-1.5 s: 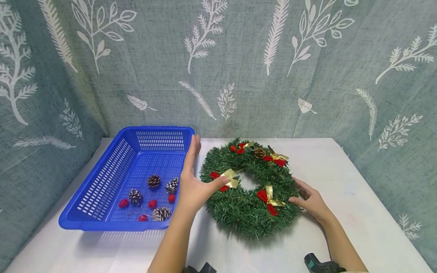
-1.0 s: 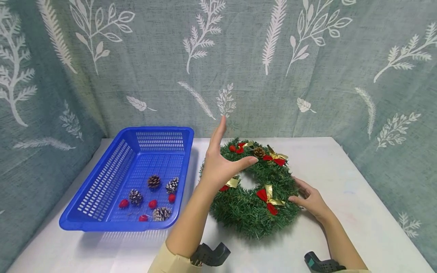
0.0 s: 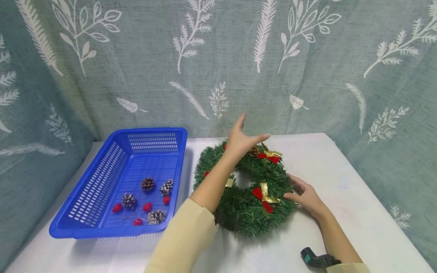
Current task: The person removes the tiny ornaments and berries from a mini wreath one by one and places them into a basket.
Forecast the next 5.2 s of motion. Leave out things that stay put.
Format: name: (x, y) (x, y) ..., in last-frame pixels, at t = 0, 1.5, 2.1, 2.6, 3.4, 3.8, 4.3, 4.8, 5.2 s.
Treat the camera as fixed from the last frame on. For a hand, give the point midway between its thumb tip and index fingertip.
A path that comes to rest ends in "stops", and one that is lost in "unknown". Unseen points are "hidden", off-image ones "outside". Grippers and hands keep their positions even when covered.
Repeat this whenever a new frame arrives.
golden-brown pine cone: (253, 151) (253, 150) (254, 152) (253, 149) (252, 145) (248, 146) (253, 151) (250, 158) (246, 167)
left hand: (251, 122) (252, 149) (251, 151) (252, 149) (252, 143) (249, 144) (251, 149) (249, 157) (245, 165)

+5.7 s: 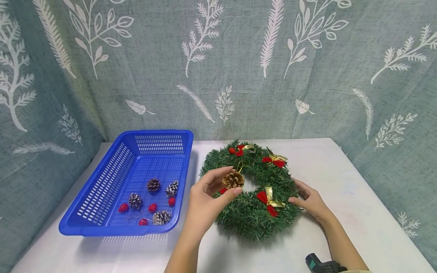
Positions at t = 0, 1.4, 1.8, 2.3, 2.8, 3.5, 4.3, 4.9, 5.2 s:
golden-brown pine cone: (233, 180) (183, 170) (169, 172) (157, 173) (161, 202) stops
left hand: (231, 178) (180, 169) (167, 170) (154, 169) (149, 161) (167, 158) (202, 163) (219, 166) (224, 162)

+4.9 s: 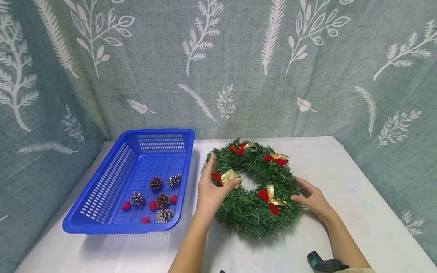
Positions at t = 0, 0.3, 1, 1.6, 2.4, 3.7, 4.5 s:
left hand: (220, 165) (225, 161) (236, 141) (236, 130) (231, 138) (231, 147) (233, 153)

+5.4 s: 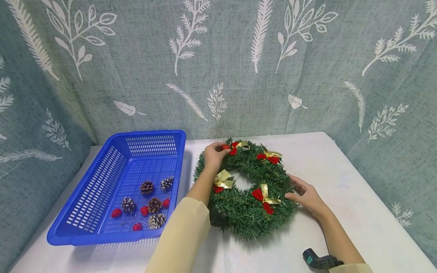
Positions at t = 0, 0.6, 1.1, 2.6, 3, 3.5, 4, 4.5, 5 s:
red berry ornament: (226, 147) (223, 143) (222, 140) (174, 149) (149, 163) (133, 175) (122, 179) (146, 198) (146, 198)
left hand: (223, 146) (220, 143) (221, 141) (174, 149) (149, 162) (132, 173) (120, 175) (108, 170) (103, 169)

